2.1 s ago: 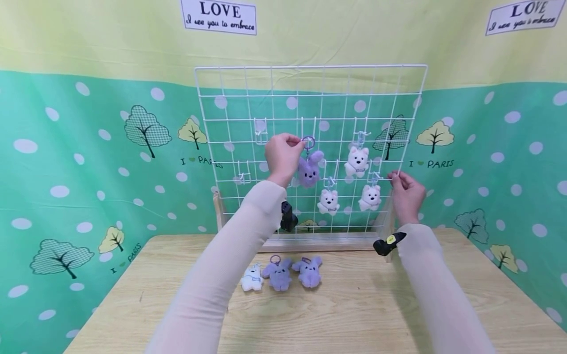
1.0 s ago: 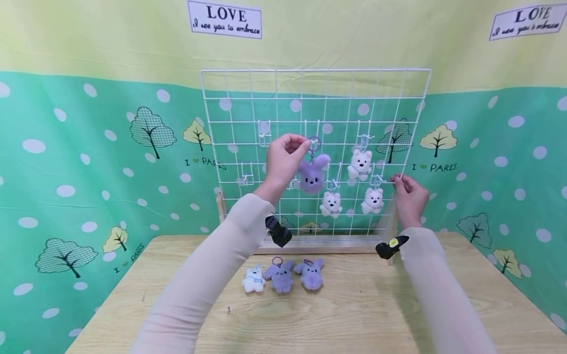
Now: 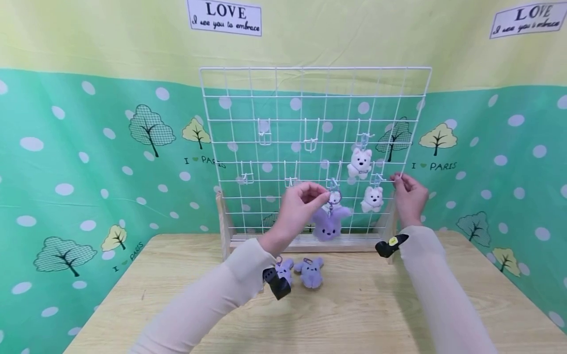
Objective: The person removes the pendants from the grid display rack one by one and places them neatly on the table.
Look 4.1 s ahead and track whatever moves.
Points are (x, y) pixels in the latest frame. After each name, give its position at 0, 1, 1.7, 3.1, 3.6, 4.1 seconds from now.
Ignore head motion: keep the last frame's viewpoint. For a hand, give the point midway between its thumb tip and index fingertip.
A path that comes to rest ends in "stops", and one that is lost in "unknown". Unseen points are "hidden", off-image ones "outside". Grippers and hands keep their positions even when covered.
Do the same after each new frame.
purple plush bunny pendant: (329, 223) (346, 289) (343, 291) (340, 271) stops
left hand: (327, 195) (343, 265) (338, 267) (334, 247) (331, 248) (323, 219)

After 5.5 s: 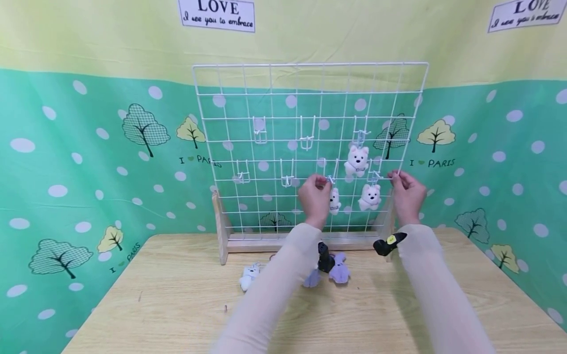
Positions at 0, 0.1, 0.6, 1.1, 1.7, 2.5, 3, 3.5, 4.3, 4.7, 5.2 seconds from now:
white plush bear pendant: (334, 201) (334, 201) (337, 200) (334, 200) (335, 205) (348, 234) (349, 276) (352, 319) (347, 306) (345, 304) (345, 301)
left hand: (326, 180) (327, 181) (329, 181) (329, 181) (332, 185) (344, 212) (349, 255) (354, 299) (344, 282) (342, 280) (339, 283)

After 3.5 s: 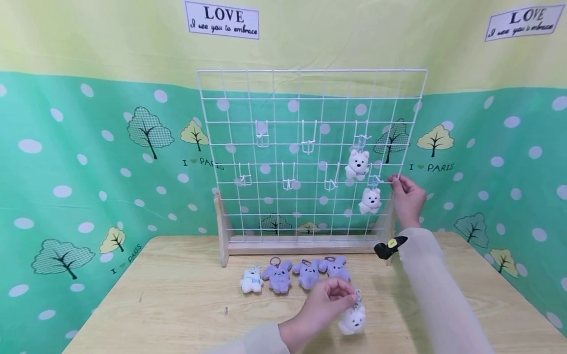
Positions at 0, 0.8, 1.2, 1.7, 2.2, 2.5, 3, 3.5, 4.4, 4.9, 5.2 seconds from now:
white plush bear pendant: (353, 320) (347, 308) (345, 306) stops
left hand: (354, 301) (345, 284) (342, 282) (339, 285) (341, 263) (339, 236) (345, 193) (352, 160) (359, 144) stops

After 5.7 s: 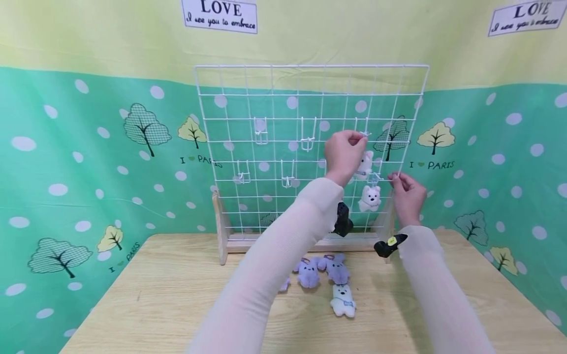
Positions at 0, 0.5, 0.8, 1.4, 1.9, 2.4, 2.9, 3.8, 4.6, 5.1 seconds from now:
white plush bear pendant: (365, 164) (369, 168) (358, 174) (344, 207) (321, 237) (308, 265) (297, 297) (307, 311) (298, 306) (298, 308)
left hand: (365, 138) (370, 138) (363, 145) (346, 182) (320, 213) (304, 245) (293, 279) (309, 288) (292, 281) (294, 270)

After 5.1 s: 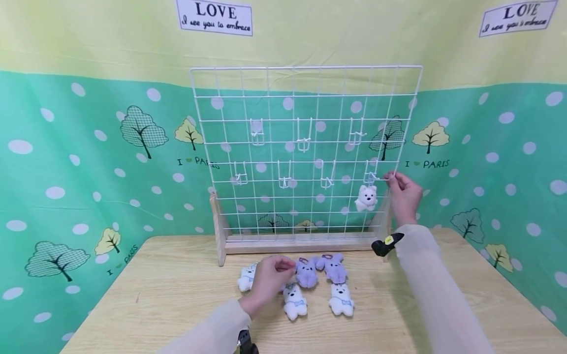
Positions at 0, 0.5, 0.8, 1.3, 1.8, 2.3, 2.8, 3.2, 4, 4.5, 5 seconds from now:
white plush bear pendant: (367, 198) (367, 198) (367, 198) (367, 198) (367, 198) (367, 198) (367, 198) (375, 198) (379, 202) (379, 204) (368, 217)
left hand: (292, 270) (318, 231) (331, 216) (346, 207) (364, 201) (366, 188) (369, 183) (371, 178) (375, 179) (378, 180) (367, 190)

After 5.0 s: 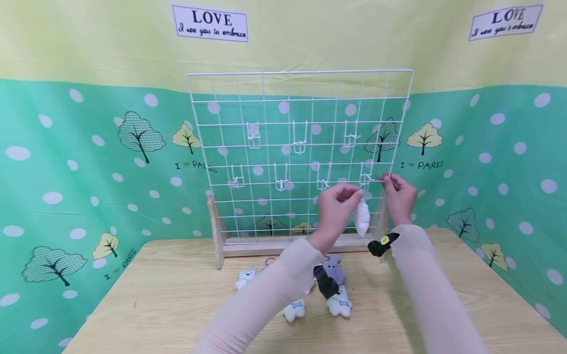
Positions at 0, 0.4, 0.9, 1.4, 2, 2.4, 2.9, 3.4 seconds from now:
white plush bear pendant: (362, 217) (332, 237) (298, 260) (274, 278) (269, 314) (264, 324) (265, 316) (264, 312)
left hand: (362, 191) (330, 211) (293, 235) (270, 257) (264, 298) (260, 303) (261, 289) (264, 290)

